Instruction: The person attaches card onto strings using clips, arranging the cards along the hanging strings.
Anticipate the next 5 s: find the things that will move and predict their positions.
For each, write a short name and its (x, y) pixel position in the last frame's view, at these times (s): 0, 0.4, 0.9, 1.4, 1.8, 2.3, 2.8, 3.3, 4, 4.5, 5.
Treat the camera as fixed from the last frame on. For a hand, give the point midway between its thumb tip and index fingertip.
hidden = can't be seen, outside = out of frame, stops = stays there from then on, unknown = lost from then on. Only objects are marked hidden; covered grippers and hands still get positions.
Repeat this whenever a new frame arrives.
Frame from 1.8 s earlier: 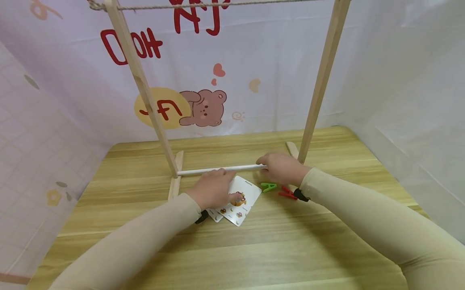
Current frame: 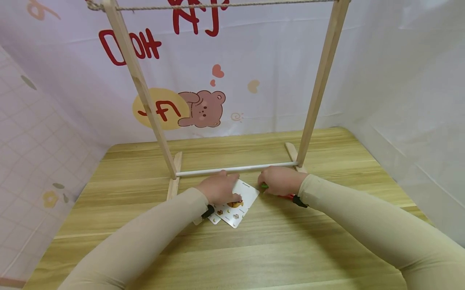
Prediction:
white monkey card: (238, 203) (237, 205) (234, 207) (232, 206) (231, 204) (229, 205) (229, 205) (229, 203) (225, 190) (220, 165) (215, 148)
green clip: (264, 187) (264, 187) (263, 187) (262, 187) (262, 187) (263, 187) (262, 187) (262, 185) (263, 173) (263, 161) (260, 150)
left hand: (241, 187) (239, 193) (235, 196) (234, 193) (233, 192) (232, 192) (232, 191) (232, 185) (231, 170) (221, 150) (209, 132)
right hand: (266, 193) (265, 192) (264, 192) (263, 193) (263, 192) (263, 192) (263, 192) (261, 189) (263, 178) (262, 164) (260, 153)

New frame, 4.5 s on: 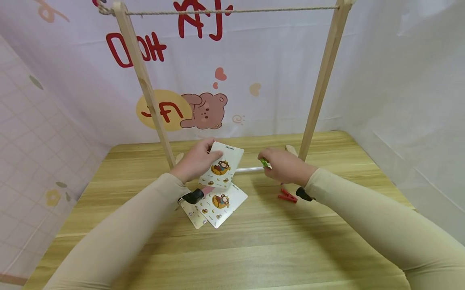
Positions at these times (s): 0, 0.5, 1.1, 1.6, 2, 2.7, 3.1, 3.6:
white monkey card: (222, 166) (218, 149) (212, 132) (208, 120) (205, 113) (200, 91) (198, 82) hidden
green clip: (264, 163) (261, 151) (257, 139) (252, 126) (246, 112) (236, 80) (230, 60) hidden
left hand: (223, 150) (212, 133) (205, 119) (200, 108) (195, 98) (186, 74) (184, 64) unknown
right hand: (263, 165) (261, 154) (257, 139) (253, 127) (248, 113) (238, 79) (233, 58) unknown

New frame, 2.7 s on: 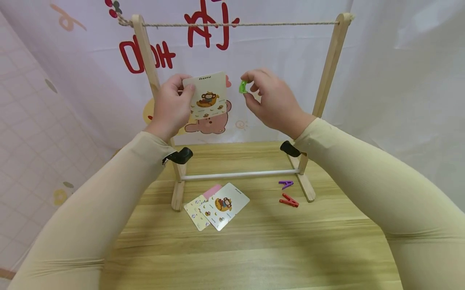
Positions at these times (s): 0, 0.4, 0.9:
green clip: (243, 87) (238, 69) hidden
right hand: (245, 86) (240, 67) unknown

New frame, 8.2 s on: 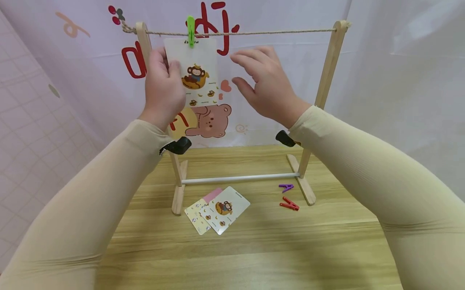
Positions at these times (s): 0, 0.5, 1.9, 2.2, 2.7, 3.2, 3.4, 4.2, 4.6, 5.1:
left hand: (178, 51) (185, 87) (222, 161) (226, 174) (231, 188) (232, 195) (231, 197) stops
right hand: (232, 66) (255, 98) (279, 161) (282, 173) (284, 188) (285, 192) (285, 192) stops

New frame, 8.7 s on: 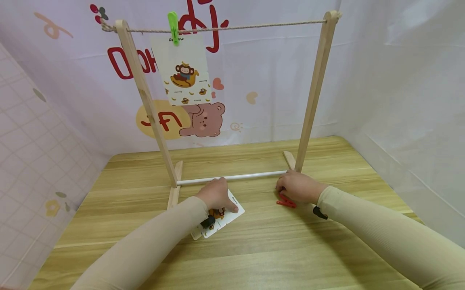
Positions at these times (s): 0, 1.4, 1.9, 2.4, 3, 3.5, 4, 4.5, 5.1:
white monkey card: (220, 213) (223, 208) (224, 205) (224, 201) (227, 193) (228, 175) (231, 161) (234, 143) (240, 127)
purple clip: (280, 189) (280, 184) (279, 180) (281, 174) (279, 163) (275, 152) (270, 139) (270, 122) (273, 101)
left hand: (232, 204) (234, 188) (233, 183) (233, 181) (234, 176) (231, 162) (232, 148) (232, 130) (234, 112)
right hand: (281, 194) (281, 188) (278, 182) (277, 176) (278, 167) (276, 155) (271, 141) (272, 123) (277, 100)

